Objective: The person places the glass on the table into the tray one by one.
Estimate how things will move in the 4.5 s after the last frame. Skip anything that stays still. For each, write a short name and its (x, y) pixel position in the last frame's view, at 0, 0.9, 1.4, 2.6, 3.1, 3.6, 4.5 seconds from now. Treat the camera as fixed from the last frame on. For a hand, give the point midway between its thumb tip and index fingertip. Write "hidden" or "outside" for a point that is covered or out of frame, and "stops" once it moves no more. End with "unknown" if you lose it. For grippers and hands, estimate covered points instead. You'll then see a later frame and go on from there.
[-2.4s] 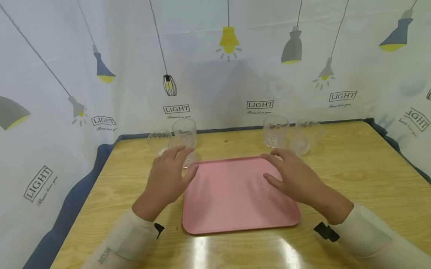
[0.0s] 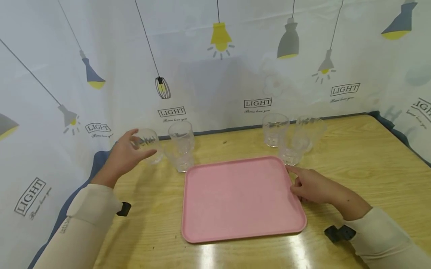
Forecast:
clear glass cup: (148, 146) (173, 148) (195, 160) (198, 170) stops
left hand: (151, 138) (179, 142) (200, 155) (202, 161) (201, 160) (202, 160) (182, 145)

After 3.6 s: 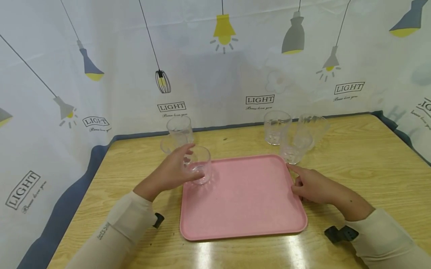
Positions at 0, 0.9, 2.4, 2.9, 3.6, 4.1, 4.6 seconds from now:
clear glass cup: (176, 149) (176, 149) (177, 151) (176, 151) (168, 156) (161, 165) (162, 180)
left hand: (202, 157) (182, 141) (178, 143) (177, 143) (169, 148) (163, 157) (164, 173)

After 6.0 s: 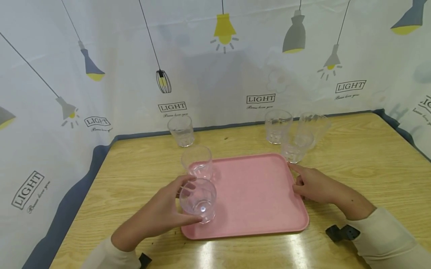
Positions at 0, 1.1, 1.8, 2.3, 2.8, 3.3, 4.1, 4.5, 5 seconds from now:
left hand: (201, 195) (199, 196) (181, 166) (172, 141) (173, 132) (178, 130) (182, 127) stops

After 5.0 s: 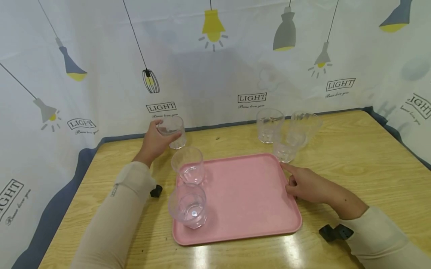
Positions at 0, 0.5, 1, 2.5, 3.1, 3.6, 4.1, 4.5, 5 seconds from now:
clear glass cup: (172, 132) (177, 131) (185, 129) (213, 146) (219, 156) (222, 164) stops
left hand: (173, 127) (177, 125) (185, 122) (214, 140) (221, 151) (222, 157) (220, 158) (212, 144) (176, 138)

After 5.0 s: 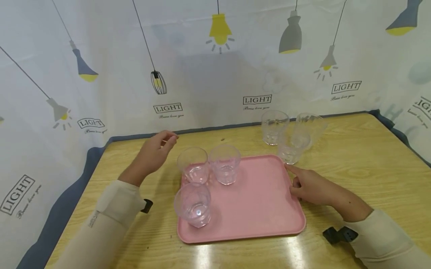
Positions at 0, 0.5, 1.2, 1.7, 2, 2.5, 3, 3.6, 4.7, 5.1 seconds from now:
clear glass cup: (293, 147) (293, 147) (293, 147) (293, 147) (293, 147) (293, 147) (293, 146) (293, 146) (275, 156) (264, 168)
left hand: (182, 138) (183, 158) (189, 172) (189, 172) stops
right hand: (283, 173) (282, 173) (282, 173) (282, 171) (293, 161) (296, 143) (292, 141) (292, 141) (275, 151) (265, 166)

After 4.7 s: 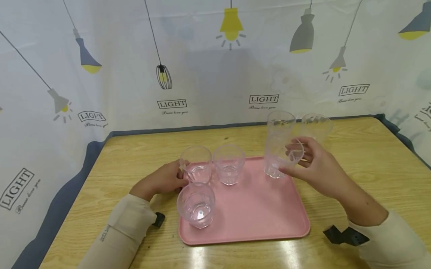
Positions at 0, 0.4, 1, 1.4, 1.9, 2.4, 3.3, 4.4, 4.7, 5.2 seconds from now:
clear glass cup: (282, 157) (271, 169) (249, 188) (242, 195) (237, 200) stops
right hand: (283, 153) (272, 167) (251, 185) (244, 192) (240, 197) (240, 198) (240, 198) (265, 167) (274, 151) (280, 141)

